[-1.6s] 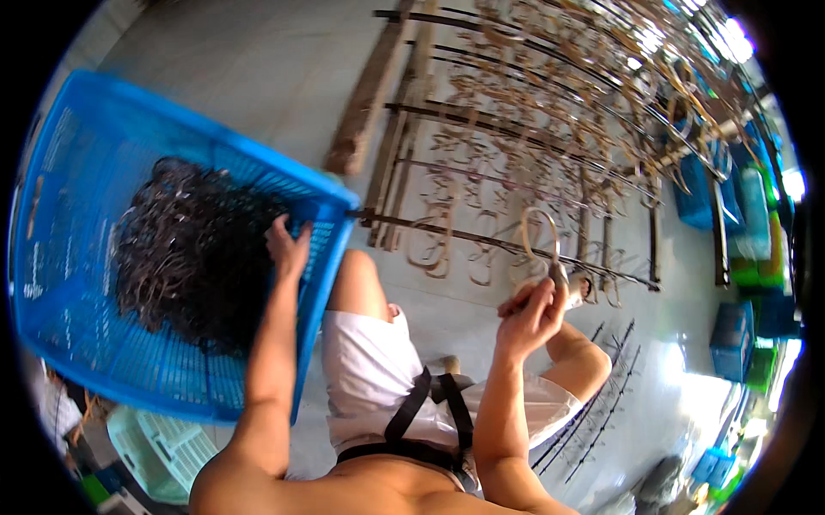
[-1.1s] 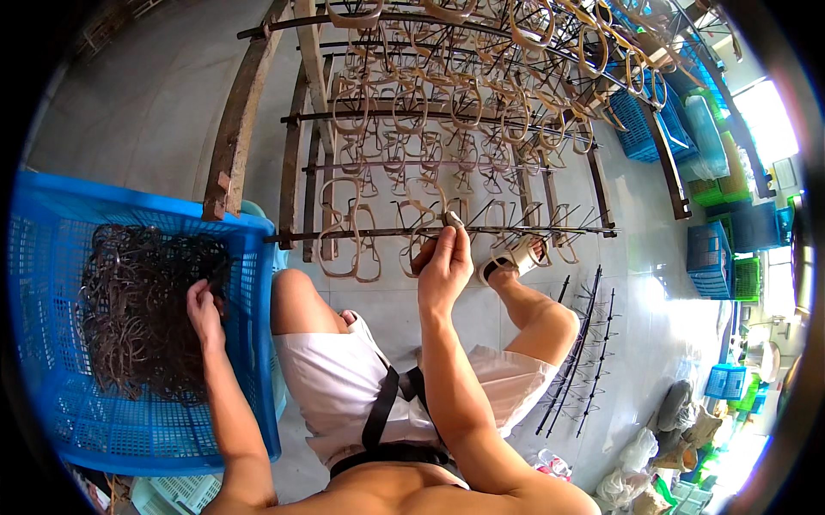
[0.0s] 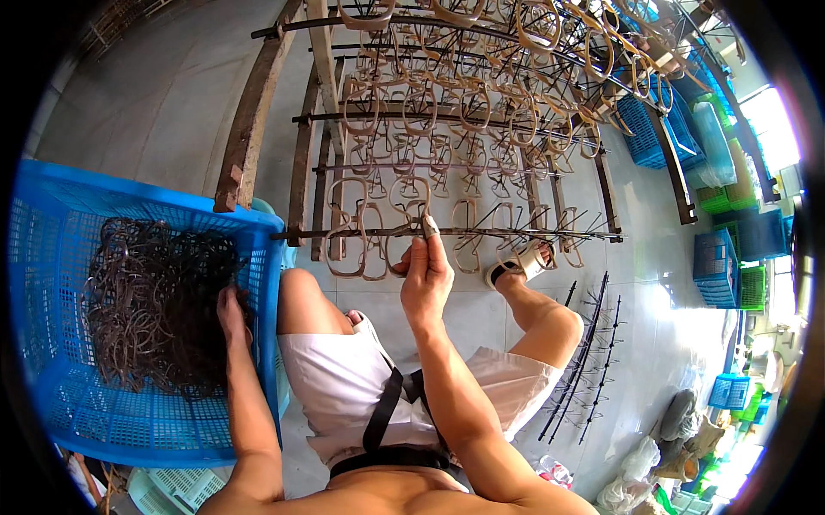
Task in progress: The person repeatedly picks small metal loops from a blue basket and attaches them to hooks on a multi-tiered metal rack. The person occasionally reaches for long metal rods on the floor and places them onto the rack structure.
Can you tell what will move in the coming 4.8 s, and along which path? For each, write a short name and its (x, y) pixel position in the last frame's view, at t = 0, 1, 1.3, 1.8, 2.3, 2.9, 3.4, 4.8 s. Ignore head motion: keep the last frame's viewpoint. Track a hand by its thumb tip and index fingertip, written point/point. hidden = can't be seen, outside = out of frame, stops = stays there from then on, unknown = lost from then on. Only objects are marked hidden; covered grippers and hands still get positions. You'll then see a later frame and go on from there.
tan eyeglass frame loop: (410, 225) (539, 229) (493, 226) (477, 224) (479, 222) (475, 223) (456, 225) (445, 220)
tan eyeglass frame loop: hidden (380, 249) (410, 228) (395, 231) (398, 232) (394, 236) (396, 234) (479, 218)
left hand: (229, 284)/(236, 284) (410, 284)/(392, 261) (423, 241)/(411, 223) (397, 240)/(395, 231) (397, 240)/(399, 234) (395, 233)/(398, 233) (403, 232)/(404, 233) (219, 267)/(209, 270)
right hand: (417, 240)/(418, 223) (545, 260)/(537, 255) (516, 237)/(509, 234) (504, 236)/(494, 227) (507, 238)/(497, 227) (507, 233)/(495, 229) (479, 236)/(471, 229) (480, 223)/(490, 202)

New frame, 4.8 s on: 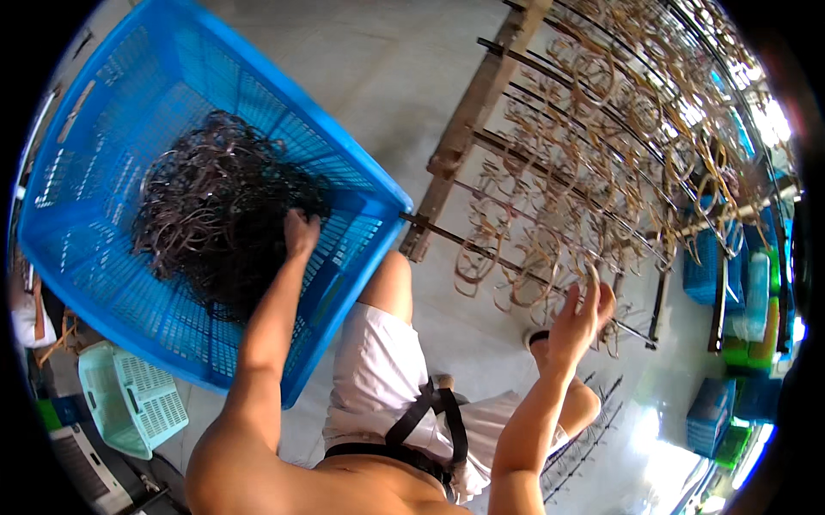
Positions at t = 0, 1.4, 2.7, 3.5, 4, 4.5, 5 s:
tan eyeglass frame loop: hidden (309, 241) (581, 300) (575, 287) stops
tan eyeglass frame loop: hidden hidden (307, 233) (321, 238) (435, 291) (500, 362) (649, 333)
left hand: (312, 213)/(299, 210) (264, 219)/(282, 224) (310, 248)/(308, 211) (317, 227)/(325, 238) (425, 317)/(428, 316) (439, 289)/(439, 292) (305, 229)/(300, 217)
right hand: (577, 287)/(592, 274) (487, 265)/(489, 256) (616, 316)/(609, 310) (607, 309)/(599, 306) (609, 308)/(600, 307) (528, 369)/(527, 361) (657, 343)/(655, 338)

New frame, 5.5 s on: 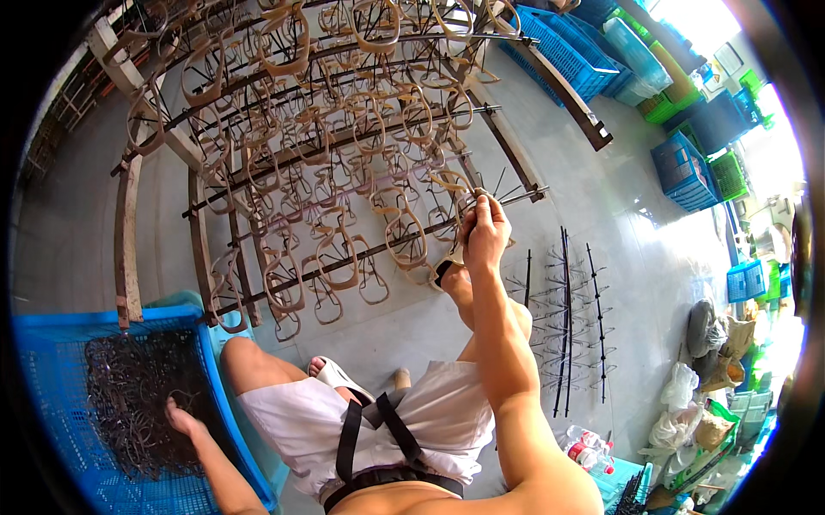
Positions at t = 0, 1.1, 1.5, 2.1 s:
tan eyeglass frame loop: (458, 203) (442, 205) stops
brown eyeglass frame loop: (182, 403) (188, 385) (178, 379) (176, 379)
left hand: (167, 401)/(169, 396) (175, 390)/(176, 380) (163, 394)/(168, 382) (153, 407)/(169, 413)
right hand: (483, 198)/(475, 196) (460, 208)/(451, 212) stops

